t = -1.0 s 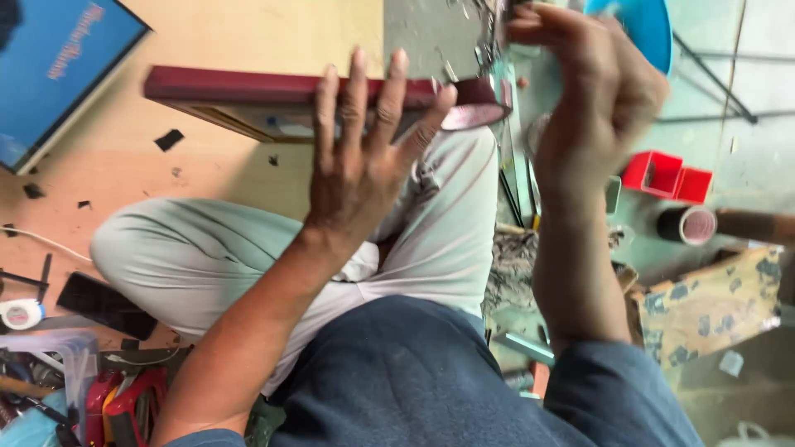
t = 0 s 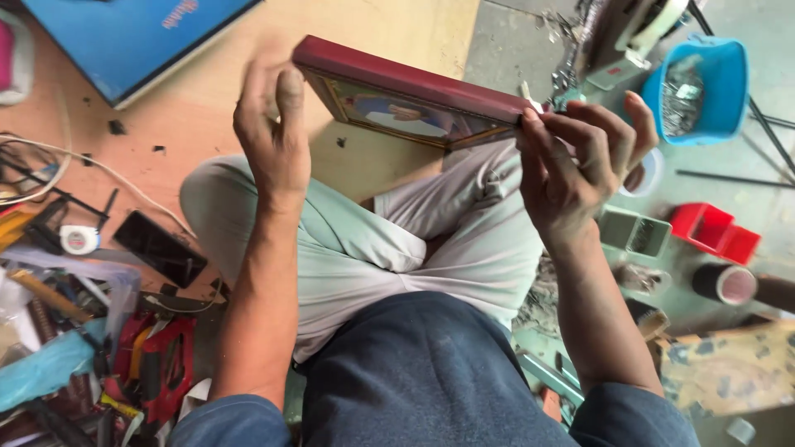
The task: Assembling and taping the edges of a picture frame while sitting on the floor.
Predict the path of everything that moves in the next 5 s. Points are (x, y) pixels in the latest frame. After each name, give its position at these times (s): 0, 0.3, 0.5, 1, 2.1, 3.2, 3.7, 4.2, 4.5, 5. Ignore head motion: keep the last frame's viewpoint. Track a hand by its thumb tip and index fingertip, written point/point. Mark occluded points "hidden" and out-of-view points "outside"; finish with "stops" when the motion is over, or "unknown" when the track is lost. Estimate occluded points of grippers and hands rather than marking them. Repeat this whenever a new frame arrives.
maroon-edged picture frame: (410, 99) (399, 113) (391, 114) (373, 104) (344, 113) (392, 109) (403, 119) (413, 136) (413, 136) (428, 124)
maroon tape roll: hidden hidden hidden (596, 146) (531, 147) (589, 125) (559, 129) (557, 147) (583, 136) (594, 118)
slim white utility knife: (528, 97) (528, 97) (528, 97) (528, 97) (528, 97) (528, 97) (528, 97) (528, 97) (559, 125) (609, 171)
left hand: (306, 76)/(283, 44) (310, 68)/(311, 80) (303, 65)/(297, 100) (302, 60)/(302, 90) (269, 67)/(297, 24) (272, 52)/(301, 71) (340, 93)/(334, 103) (588, 94)/(566, 98) (576, 126)/(573, 126) (570, 121)/(571, 123)
right hand: (520, 127)/(525, 116) (490, 130)/(493, 117) (479, 135)/(490, 125) (456, 130)/(462, 118) (352, 110)/(349, 92) (492, 122)/(504, 87) (494, 128)/(536, 99) (580, 150)/(632, 149) (534, 132)/(540, 124) (601, 172)/(599, 165)

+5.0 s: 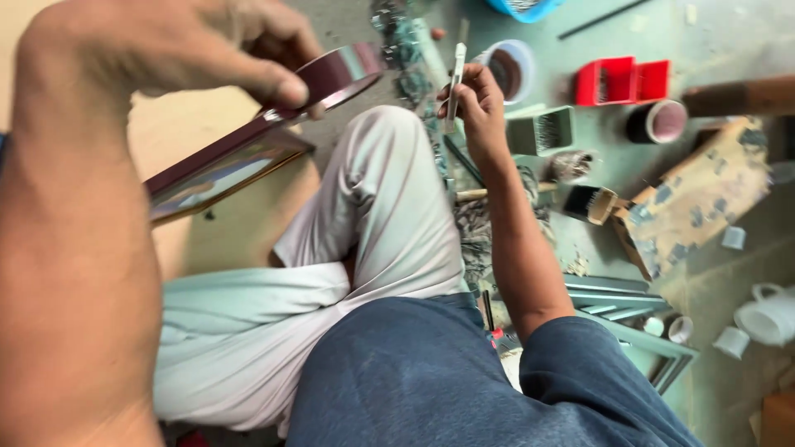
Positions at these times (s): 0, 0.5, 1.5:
maroon tape roll: (334, 78) (341, 61) (350, 66)
slim white utility knife: (456, 82) (421, 95) (312, 136)
left hand: (301, 103)/(324, 92) (312, 91)/(334, 74) (323, 105)/(342, 78)
right hand: (457, 83)/(453, 76) (739, 81)/(701, 68) (310, 144)/(312, 130)

